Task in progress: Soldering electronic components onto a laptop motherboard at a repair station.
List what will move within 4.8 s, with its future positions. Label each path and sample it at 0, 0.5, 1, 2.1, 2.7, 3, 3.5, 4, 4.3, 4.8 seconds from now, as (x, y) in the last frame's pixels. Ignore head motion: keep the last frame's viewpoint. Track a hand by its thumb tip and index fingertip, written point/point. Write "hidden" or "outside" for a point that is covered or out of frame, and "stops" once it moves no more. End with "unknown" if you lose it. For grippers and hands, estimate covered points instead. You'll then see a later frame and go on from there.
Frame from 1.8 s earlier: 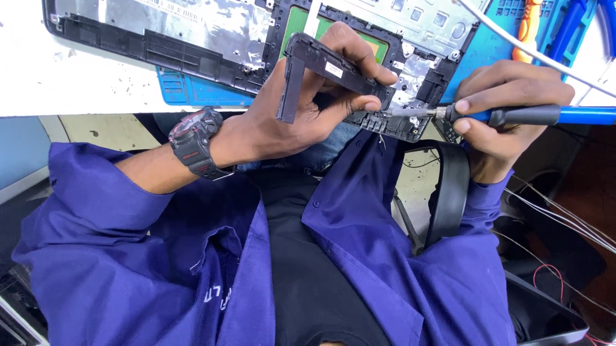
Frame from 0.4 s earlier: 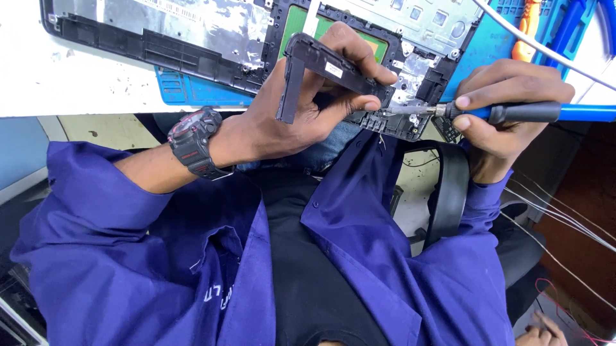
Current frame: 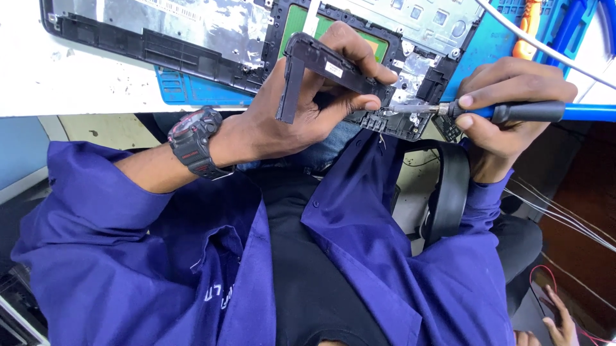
blue soldering iron with black grip: (512, 111) (513, 110) (512, 94) (509, 93) (509, 94) (510, 94) (523, 91) (519, 85) (514, 88) (511, 109)
black L-shaped plastic frame piece: (327, 67) (328, 67) (321, 65) (322, 64) (324, 64) (323, 65) (321, 65) (318, 61) stops
left hand: (380, 101)/(373, 73) (379, 100)/(372, 73) (377, 96)/(369, 71) (377, 96)/(369, 70) (377, 95)/(370, 70) (377, 95)/(369, 68) (376, 94)/(366, 70) stops
right hand: (457, 115)/(468, 101) (455, 115)/(465, 102) (457, 109)/(467, 89) (456, 107)/(465, 89) (456, 105)/(466, 87) (456, 103)/(466, 88) (477, 101)/(480, 83) (472, 99)/(484, 78) (471, 104)/(476, 80) (457, 117)/(463, 102)

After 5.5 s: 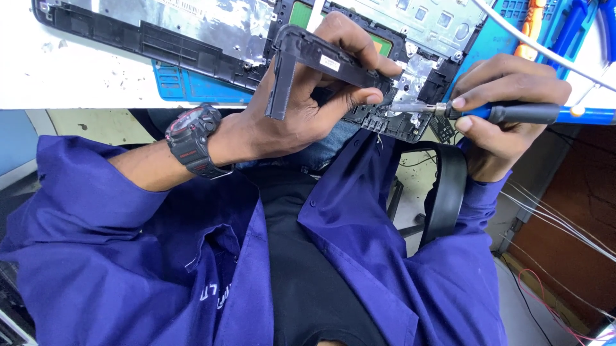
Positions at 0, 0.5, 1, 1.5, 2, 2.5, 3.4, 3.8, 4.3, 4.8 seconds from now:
blue soldering iron with black grip: (506, 113) (509, 113) (510, 111) (510, 103) (513, 100) (515, 99) (510, 100) (511, 102) stops
right hand: (457, 118)/(461, 103) (458, 118)/(462, 103) (459, 115)/(464, 102) (464, 100)/(470, 91) (471, 97)/(473, 87) (466, 100)/(471, 84) (464, 98)/(466, 87) (464, 104)/(467, 90) (466, 102)/(466, 93) (463, 106)/(463, 96)

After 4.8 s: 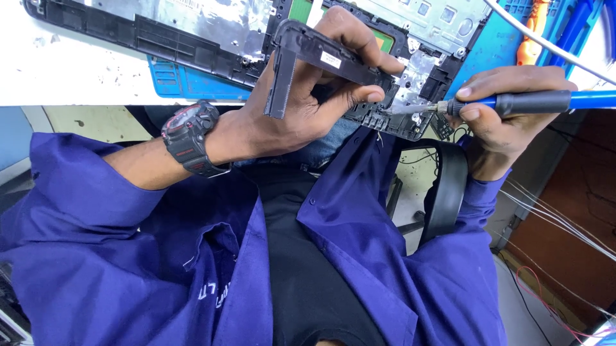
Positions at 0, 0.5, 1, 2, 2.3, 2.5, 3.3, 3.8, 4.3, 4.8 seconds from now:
blue soldering iron with black grip: (511, 103) (516, 100) (514, 102) (537, 103) (532, 101) (529, 101) (522, 106) (522, 110) (521, 113) (532, 110)
black L-shaped plastic frame piece: (324, 57) (326, 55) (326, 56) (333, 66) (333, 66) (335, 69) (330, 77) (330, 80) (331, 78) (331, 75)
left hand: (382, 88)/(374, 62) (383, 88)/(376, 61) (385, 88)/(377, 63) (389, 105)/(383, 77) (387, 112)/(381, 77) (390, 112)/(383, 78) (386, 111)/(374, 82) (388, 111)/(375, 82) (387, 110)/(374, 82) (387, 106)/(374, 81)
right hand: (467, 104)/(466, 93) (470, 100)/(472, 89) (469, 100)/(471, 90) (471, 105)/(477, 88) (471, 102)/(476, 86) (472, 102)/(477, 87) (463, 107)/(473, 93) (464, 111)/(471, 95) (461, 114)/(471, 99) (480, 111)/(481, 96)

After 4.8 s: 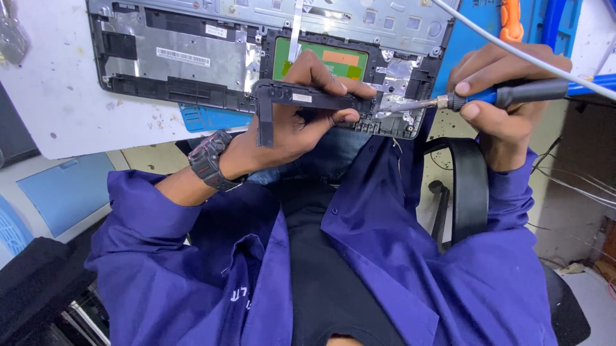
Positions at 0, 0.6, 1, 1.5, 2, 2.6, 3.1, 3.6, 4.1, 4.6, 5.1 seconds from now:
blue soldering iron with black grip: (510, 94) (503, 95) (500, 98) (496, 98) (494, 103) (507, 99) (500, 101) (502, 102) (498, 98) (494, 98) (491, 98)
black L-shaped plastic frame piece: (299, 96) (298, 98) (298, 98) (298, 97) (297, 98) (300, 96) (297, 97) (299, 96) (308, 108) (312, 121) (312, 121)
left hand: (353, 113)/(334, 94) (353, 117)/(333, 97) (353, 117)/(332, 97) (352, 117)/(332, 97) (351, 115)/(332, 97) (351, 113)/(336, 93) (353, 113)/(334, 94) (351, 112)/(336, 94) (357, 124)/(341, 105) (357, 127)/(338, 114) (356, 125)/(338, 115)
right hand: (459, 104)/(459, 90) (452, 103)/(454, 89) (448, 106)/(452, 92) (444, 111)/(449, 90) (441, 112)/(447, 96) (458, 106)/(459, 92) (449, 108)/(452, 97) (455, 110)/(456, 97) (453, 102)/(455, 91) (447, 99)/(450, 93) (442, 104)/(442, 92)

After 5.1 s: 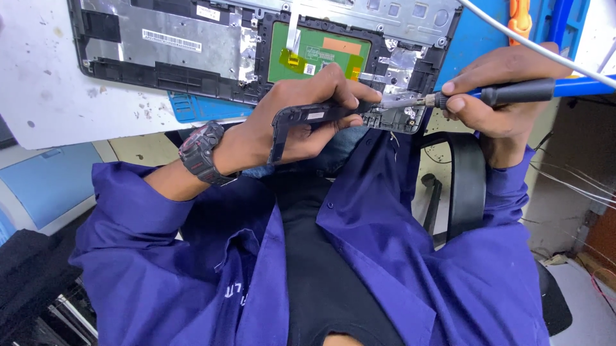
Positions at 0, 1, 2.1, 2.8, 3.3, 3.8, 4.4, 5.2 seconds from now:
black L-shaped plastic frame piece: (312, 114) (311, 113) (310, 111) (312, 111) (313, 109) (300, 98) stops
left hand: (358, 120)/(340, 109) (358, 118)/(342, 112) (359, 121)/(339, 110) (360, 120)/(343, 111) (359, 120)/(343, 109) (358, 108)/(340, 93) stops

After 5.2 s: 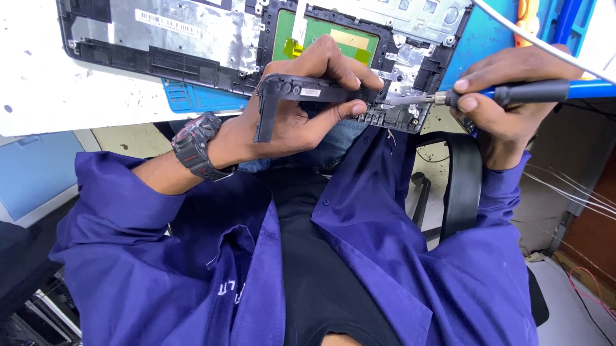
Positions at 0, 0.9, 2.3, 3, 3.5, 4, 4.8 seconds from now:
blue soldering iron with black grip: (508, 93) (507, 96) (507, 100) (510, 91) (511, 90) (533, 90) (524, 84)
black L-shaped plastic frame piece: (307, 91) (300, 84) (304, 85) (300, 84) (301, 84) (298, 101) (246, 140)
left hand: (367, 103)/(348, 87) (364, 100)/(340, 80) (364, 101)/(341, 82) (363, 99)/(339, 80) (365, 99)/(341, 78) (363, 115)/(343, 100) (323, 142)/(299, 130)
right hand: (459, 94)/(464, 83) (454, 101)/(464, 86) (459, 106)/(464, 92) (462, 87)/(474, 78) (469, 87)/(472, 79) (466, 101)/(479, 73) (488, 100)/(476, 68)

